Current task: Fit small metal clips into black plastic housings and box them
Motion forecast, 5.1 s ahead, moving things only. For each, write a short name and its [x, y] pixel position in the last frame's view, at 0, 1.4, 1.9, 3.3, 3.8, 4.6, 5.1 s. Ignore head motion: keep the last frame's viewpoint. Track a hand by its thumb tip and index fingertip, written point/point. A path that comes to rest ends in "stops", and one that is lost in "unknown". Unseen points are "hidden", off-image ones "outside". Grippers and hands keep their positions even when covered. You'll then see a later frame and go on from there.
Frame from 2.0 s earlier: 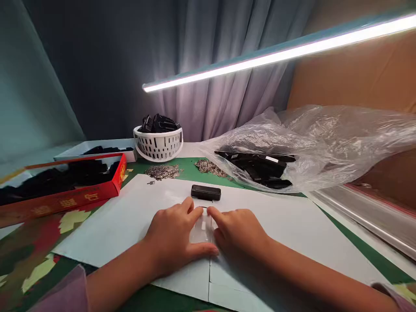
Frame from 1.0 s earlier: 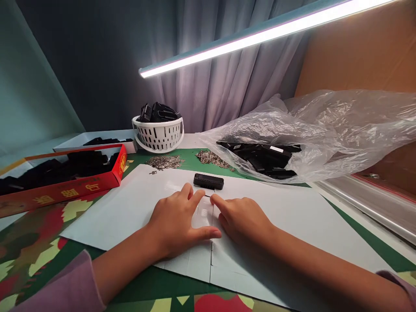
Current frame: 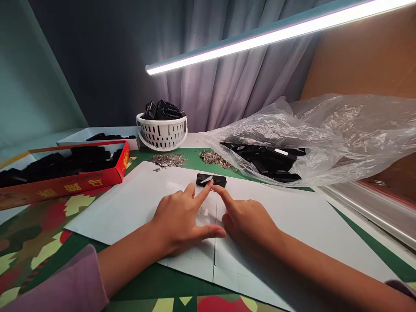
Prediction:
black plastic housing: [211, 180] [211, 180] [211, 180] [209, 192] [212, 195] [209, 198] [209, 198]
small white adhesive label: [207, 180] [218, 194] [226, 192] [225, 187] [221, 195] [218, 200] [217, 199]
left hand: [228, 230]/[212, 182] [230, 249]/[222, 198] [211, 217]/[207, 193] [209, 198]/[210, 190] [208, 201]/[213, 193] [210, 203]/[214, 195] [213, 202]/[214, 195]
right hand: [232, 214]/[213, 188] [229, 195]/[225, 195] [232, 190]/[230, 188] [229, 188]/[232, 186] [224, 192]/[226, 196] [220, 196]/[223, 202] [221, 195]/[224, 202]

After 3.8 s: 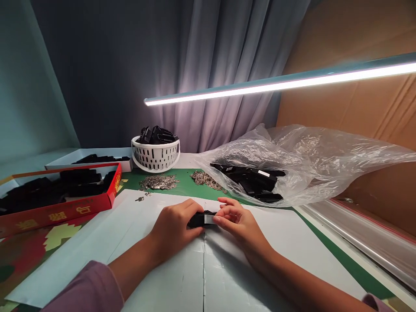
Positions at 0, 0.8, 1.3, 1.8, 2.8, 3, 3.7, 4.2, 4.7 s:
small white adhesive label: [210, 219] [207, 225] [206, 224] [206, 224] [207, 225] [207, 226] [207, 228] [208, 232] [207, 233]
left hand: [198, 225]/[203, 218] [200, 228]/[204, 219] [203, 227]/[204, 219] [203, 228]/[204, 219] [205, 227]/[205, 220] [204, 226]/[206, 218] [203, 225]/[207, 221] [205, 227]/[207, 226] [205, 228]/[207, 230]
right hand: [212, 216]/[215, 220] [209, 220]/[213, 226] [210, 219]/[213, 226] [210, 218]/[213, 227] [211, 219]/[214, 227] [213, 220]/[215, 225] [215, 223]/[219, 230] [216, 225]/[223, 232] [216, 224]/[218, 229]

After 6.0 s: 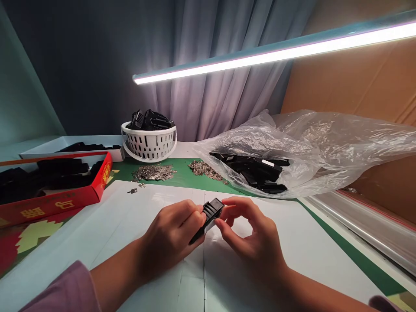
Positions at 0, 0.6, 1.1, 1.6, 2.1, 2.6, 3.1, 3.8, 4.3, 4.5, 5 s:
black plastic housing: [207, 218] [208, 217] [209, 214] [207, 214] [208, 211] [207, 211] [206, 205] [212, 228] [212, 225] [212, 223] [217, 233]
small white adhesive label: [210, 225] [210, 226] [210, 226] [209, 224] [207, 223] [206, 221] [208, 210] [207, 220] hidden hidden hidden
left hand: [204, 221]/[204, 224] [203, 222]/[204, 225] [204, 222]/[206, 225] [209, 222]/[213, 201] [200, 222]/[214, 200] [203, 228]/[217, 199] [208, 211]/[209, 186] [201, 217]/[204, 211] [213, 250]/[211, 217] [209, 227]/[204, 228] [213, 235]/[194, 240]
right hand: [220, 219]/[223, 206] [218, 217]/[223, 205] [215, 214]/[217, 194] [216, 219]/[218, 205] [216, 214]/[215, 201] [214, 214]/[210, 199] [215, 207]/[212, 198] [217, 203]/[230, 218] [221, 201]/[237, 222] [226, 197]/[241, 222] [230, 192]/[236, 221]

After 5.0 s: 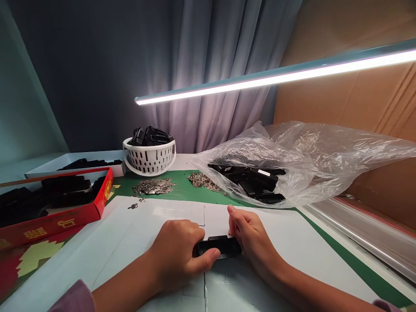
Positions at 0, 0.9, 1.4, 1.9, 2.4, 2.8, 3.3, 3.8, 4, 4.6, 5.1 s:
black plastic housing: [217, 248] [228, 256] [228, 259] [224, 248] [229, 263] [232, 260] [206, 231] [207, 246] [207, 252] stops
small metal clip: hidden hidden [213, 188] [216, 181] [239, 213] [235, 222] [239, 219] [229, 236] [224, 241] [227, 243] [227, 243]
left hand: [214, 249]/[195, 256] [213, 254]/[196, 260] [209, 254]/[219, 251] [215, 252]/[213, 246] [215, 258]/[222, 267] [218, 265]/[234, 261] [202, 222]/[204, 228] [201, 234]/[207, 245] [204, 239]/[207, 251] [203, 240]/[207, 252] [205, 237]/[207, 252]
right hand: [228, 205]/[236, 234] [213, 188]/[215, 188] [215, 188]/[218, 187] [219, 179]/[221, 181] [242, 208]/[240, 208] [234, 224]/[236, 221] [242, 214]/[236, 208] [229, 236]/[232, 234] [225, 242]/[233, 241] [225, 238]/[232, 241] [223, 239]/[229, 238]

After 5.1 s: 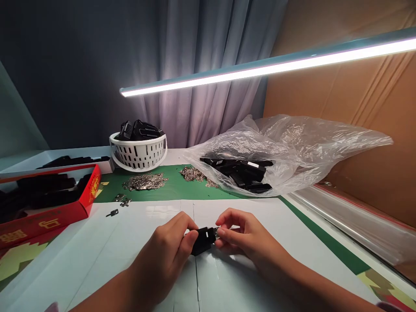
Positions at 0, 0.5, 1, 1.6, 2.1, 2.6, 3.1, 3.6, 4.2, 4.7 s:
black plastic housing: [199, 241] [200, 240] [202, 242] [206, 240] [207, 244] [206, 243] [206, 242] [204, 230] [210, 267] [216, 271]
left hand: [195, 227]/[197, 242] [198, 235]/[206, 236] [197, 234]/[212, 239] [194, 232]/[209, 234] [196, 237]/[211, 237] [195, 236]/[208, 237] [198, 244]/[213, 229] [201, 241]/[202, 199] [221, 284]/[219, 259] [221, 283]/[215, 266]
right hand: [213, 228]/[219, 227] [213, 227]/[219, 229] [213, 231]/[210, 226] [219, 230]/[214, 230] [224, 237]/[219, 236] [223, 238]/[219, 235] [218, 235]/[220, 236] [216, 234]/[211, 220] [207, 261]/[218, 264] [203, 271]/[222, 269]

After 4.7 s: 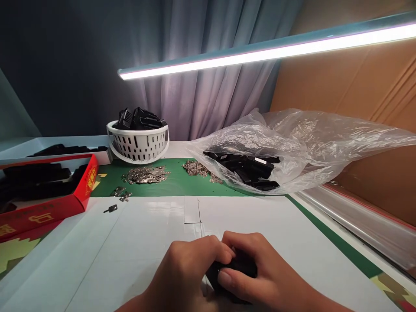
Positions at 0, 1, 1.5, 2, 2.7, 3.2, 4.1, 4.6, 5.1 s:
black plastic housing: [229, 276] [213, 275] [217, 301] outside outside outside outside outside [224, 300]
large white label backing sheet: [205, 269] [197, 265] [201, 290] outside outside outside outside outside outside
left hand: [233, 289]/[228, 271] [220, 288]/[202, 262] unknown
right hand: [215, 277]/[233, 273] [191, 268]/[200, 271] unknown

